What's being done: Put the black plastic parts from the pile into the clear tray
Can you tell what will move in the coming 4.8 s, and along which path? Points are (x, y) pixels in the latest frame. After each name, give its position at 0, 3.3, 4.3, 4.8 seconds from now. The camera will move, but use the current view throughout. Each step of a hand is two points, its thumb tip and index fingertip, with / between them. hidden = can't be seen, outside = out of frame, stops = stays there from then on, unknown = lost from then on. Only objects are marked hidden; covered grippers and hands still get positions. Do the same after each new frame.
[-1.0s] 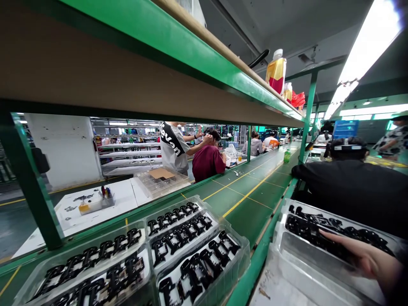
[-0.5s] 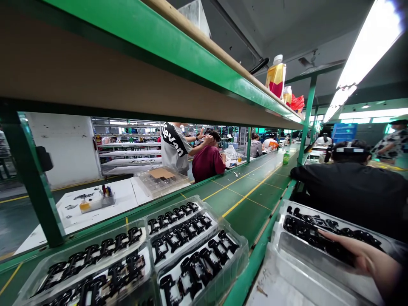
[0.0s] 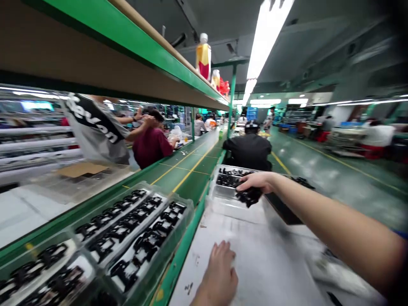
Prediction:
handful of black plastic parts: (249, 195) (252, 245) hidden hidden
left hand: (234, 274)/(236, 257) (231, 270)/(233, 249) (232, 278)/(235, 248) unknown
right hand: (237, 191)/(238, 189) (246, 175)/(249, 176) (238, 193)/(241, 190) unknown

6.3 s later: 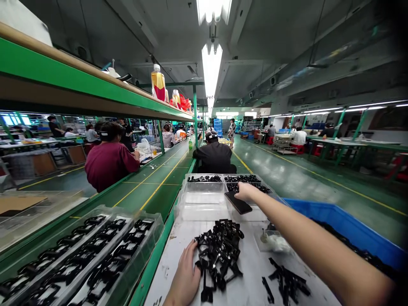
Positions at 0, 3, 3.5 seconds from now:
black smartphone: (238, 202) outside outside
small clear bag of parts: hidden (272, 222) (282, 210)
right hand: (235, 196)/(238, 191) (261, 195)/(263, 193) (278, 205)/(284, 206)

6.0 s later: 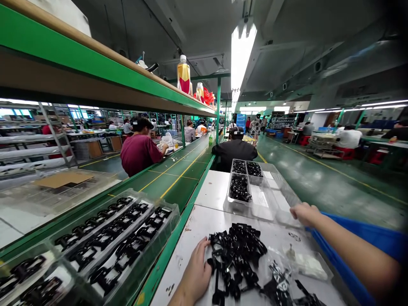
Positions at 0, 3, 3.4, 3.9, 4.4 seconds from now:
clear plastic compartment tray: (258, 191) (249, 186) (236, 194) (239, 203) (244, 200)
right hand: (293, 217)/(295, 216) (233, 195)/(235, 193) (252, 215)/(253, 213) (265, 228)/(259, 226) (256, 223)/(257, 220)

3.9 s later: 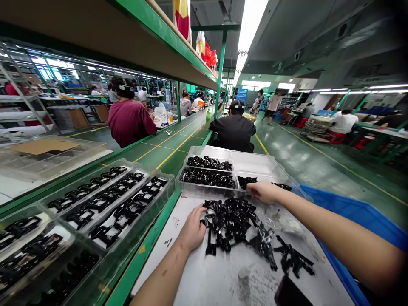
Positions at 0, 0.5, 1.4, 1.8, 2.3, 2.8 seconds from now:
small clear bag of parts: (263, 241) (263, 241) (272, 237) (306, 195) (290, 199) (284, 195)
left hand: (200, 225)/(207, 210) (201, 224)/(207, 209) (203, 221)/(205, 209) (204, 221)/(205, 209) (205, 222)/(207, 209) (170, 204)/(172, 191)
right hand: (256, 196)/(251, 195) (248, 192)/(249, 190) (280, 230)/(279, 234) (313, 193)/(316, 198) (295, 206)/(297, 196) (281, 197)/(287, 187)

